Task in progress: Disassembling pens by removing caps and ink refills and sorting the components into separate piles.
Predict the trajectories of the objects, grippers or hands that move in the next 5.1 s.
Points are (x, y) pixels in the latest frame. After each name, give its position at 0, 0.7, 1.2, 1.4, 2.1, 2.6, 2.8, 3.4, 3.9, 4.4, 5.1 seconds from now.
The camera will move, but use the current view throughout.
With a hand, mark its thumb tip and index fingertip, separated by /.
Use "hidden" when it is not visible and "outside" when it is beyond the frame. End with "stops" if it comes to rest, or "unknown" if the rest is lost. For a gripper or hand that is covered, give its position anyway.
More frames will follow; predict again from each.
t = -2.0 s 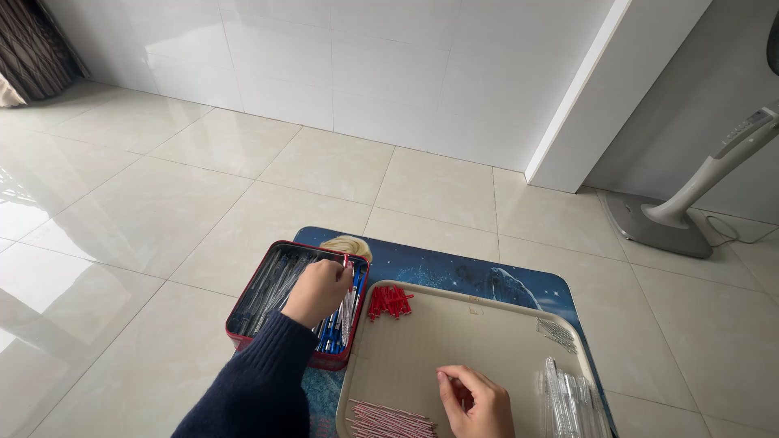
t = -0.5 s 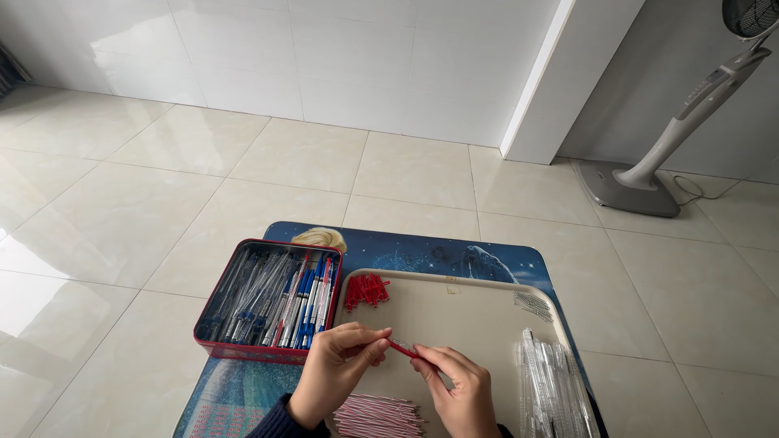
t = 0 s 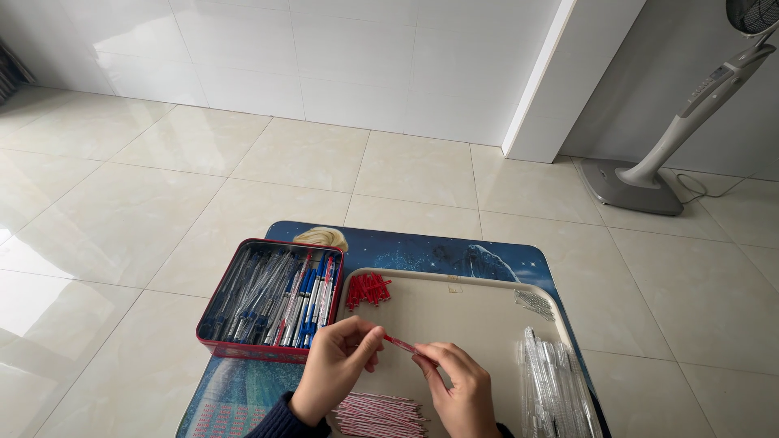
clear pen barrel: (425, 359) (425, 351) (448, 361) (469, 367) (458, 386) (587, 333) (564, 312) (604, 333) (581, 369) (562, 363) hidden
red-striped ink refill: hidden hidden (400, 366) (406, 372) (401, 373) (389, 388) (389, 388) (389, 385) (389, 386) (381, 389) (381, 389)
left hand: (382, 337)/(383, 344) (360, 303)/(359, 298) (390, 382)/(400, 367) (379, 384)/(389, 381) (373, 377)/(380, 377) (354, 401)/(378, 385) (349, 399)/(379, 390) (353, 395)/(377, 390) (357, 394)/(375, 392) (310, 303)/(302, 305) (364, 339)/(365, 343)
right hand: (418, 366)/(417, 349) (426, 358)/(422, 346) (438, 378)/(418, 371) (469, 377)/(445, 372) (448, 395)/(439, 382) (568, 337)/(567, 327) (549, 323)/(550, 321) (606, 353)/(600, 331) (585, 377)/(592, 372) (563, 373)/(569, 361) (425, 362)/(424, 354)

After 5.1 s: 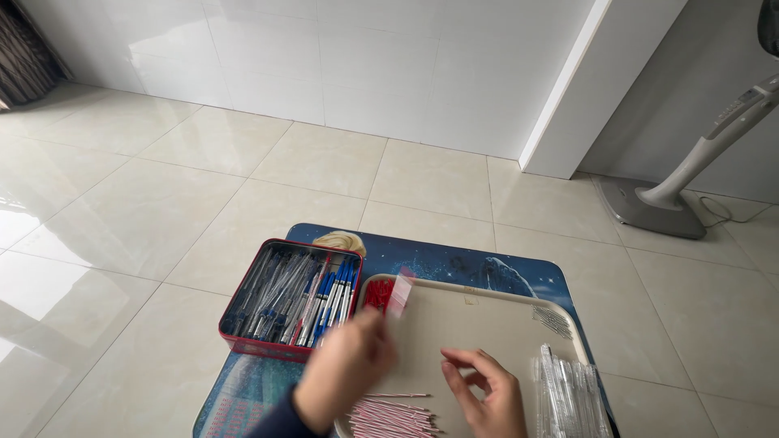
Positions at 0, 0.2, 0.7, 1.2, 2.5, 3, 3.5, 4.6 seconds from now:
clear pen barrel: (393, 309) (443, 358) (446, 370) (446, 372) (478, 368) (529, 387) (503, 388) (584, 355)
red pen cap: (404, 280) (453, 337) (422, 355) (417, 351) hidden hidden hidden hidden
red-striped ink refill: hidden hidden hidden hidden (413, 363) (422, 371) (416, 386) (409, 400)
left hand: (383, 343)/(384, 347) (433, 396)/(426, 395) (414, 356)/(418, 349) (407, 347)/(405, 351) (406, 370)/(412, 369) (397, 372)/(406, 368) (391, 395)/(416, 373) (381, 393)/(399, 374)
right hand: (442, 369)/(441, 362) (438, 368)/(437, 348) (431, 382)/(430, 370) (434, 376)/(439, 362) (459, 376)/(443, 364) (523, 406)/(516, 382) (499, 402)/(489, 381) (590, 371)/(595, 373)

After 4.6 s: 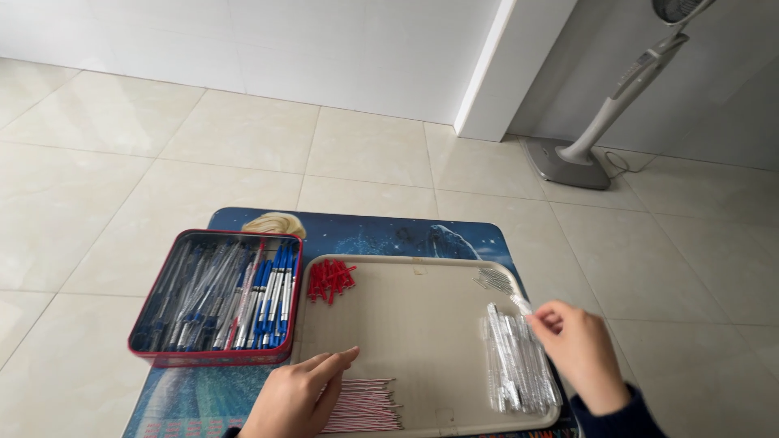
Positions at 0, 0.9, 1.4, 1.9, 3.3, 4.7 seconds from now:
clear pen barrel: (245, 292) (247, 257) (248, 239) (386, 334) (399, 336) (383, 352)
red pen cap: hidden hidden (250, 219) (373, 321) hidden hidden
left hand: (333, 379)/(350, 357) (248, 269)/(243, 272) (252, 253)/(242, 259) (379, 353)/(369, 346) (319, 303)/(319, 302) (352, 367)/(363, 358)
right hand: (531, 323)/(535, 323) (415, 372)/(417, 372) (400, 359)/(399, 362) (393, 341)/(382, 327) (392, 346)/(388, 330) (379, 360)/(380, 358)

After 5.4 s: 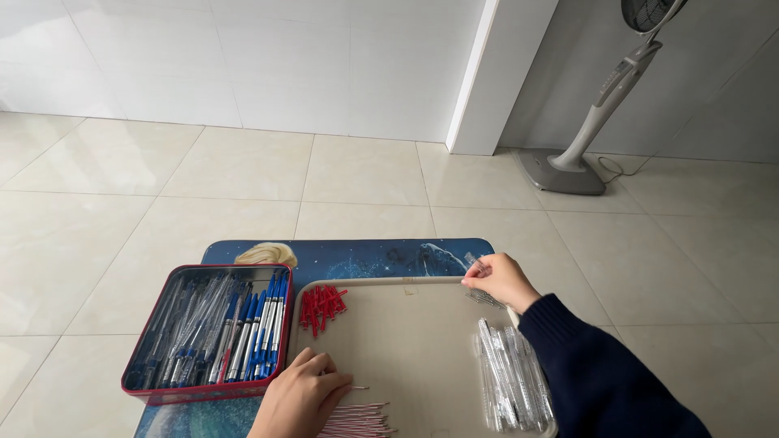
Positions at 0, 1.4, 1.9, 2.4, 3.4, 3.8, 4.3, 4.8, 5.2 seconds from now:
clear pen barrel: hidden hidden hidden (405, 367) (416, 356) (416, 353) (425, 360) (408, 367) (449, 345)
red pen cap: hidden hidden hidden (369, 377) (344, 361) (351, 350) (329, 293) hidden hidden
left hand: (348, 388)/(352, 385) (230, 342)/(228, 349) (337, 369)/(335, 360) (357, 395)/(354, 386) (323, 362)/(325, 366) (338, 364)/(334, 363) (324, 304)/(323, 307) (359, 395)/(367, 399) (346, 406)/(351, 404)
right hand: (466, 285)/(470, 284) (417, 384)/(426, 348) (391, 391)/(383, 365) (407, 365)/(399, 359) (417, 359)/(409, 348) (418, 356)/(410, 345) (414, 364)/(410, 355) (388, 379)/(392, 368) (439, 345)/(427, 359)

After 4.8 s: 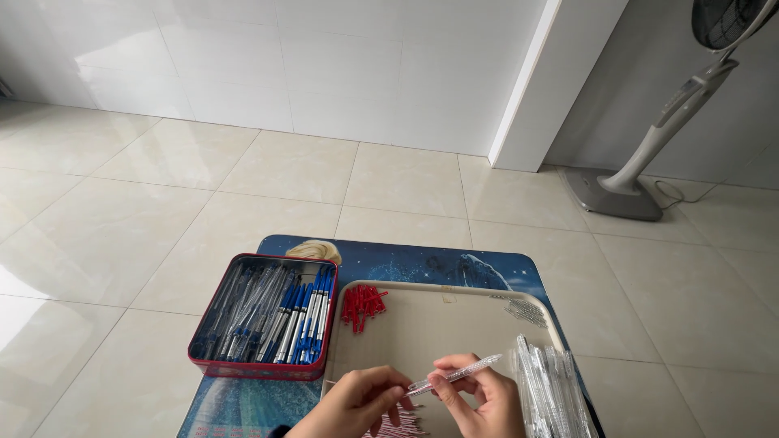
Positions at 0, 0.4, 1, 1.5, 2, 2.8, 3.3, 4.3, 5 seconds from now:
clear pen barrel: (453, 375) (498, 358) (473, 364) (636, 379) (560, 290) (560, 286) (578, 385) hidden hidden
red-striped ink refill: (408, 392) (416, 389) (409, 385) (388, 394) (398, 405) (398, 405) (398, 405) hidden hidden
small metal spring: hidden hidden (431, 387) (570, 389) (535, 310) hidden hidden hidden hidden
left hand: (402, 395)/(409, 400) (389, 404)/(394, 402) (380, 391)/(385, 392) (371, 393)/(381, 374) (375, 407)/(385, 405) (375, 412)/(385, 406) (380, 415)/(390, 413) outside/(396, 401) outside/(389, 394)
right hand: (432, 384)/(436, 374) (487, 356)/(473, 369) (442, 392)/(475, 400) (591, 401)/(637, 419) (540, 312)/(568, 316) (559, 289)/(568, 312) (583, 404)/(585, 385) (427, 426)/(408, 381) outside/(402, 410)

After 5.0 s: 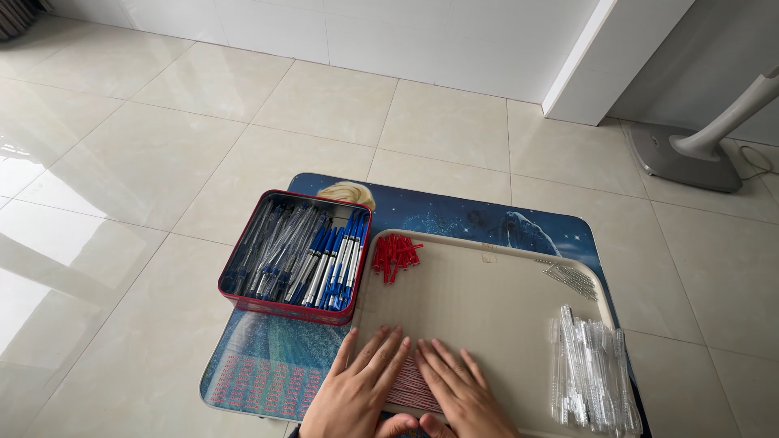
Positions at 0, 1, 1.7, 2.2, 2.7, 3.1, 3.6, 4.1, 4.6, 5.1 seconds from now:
left hand: (421, 427)/(409, 341) (355, 337)/(358, 315) (292, 245)/(276, 235) (285, 242)/(270, 235) (285, 247)/(273, 237) (404, 374)/(402, 364) (398, 372)/(394, 369) (392, 361)/(392, 363) (401, 364)/(399, 361) (402, 364)/(400, 364)
right hand: (419, 418)/(419, 355) (490, 365)/(440, 357) (489, 357)/(445, 345) unknown

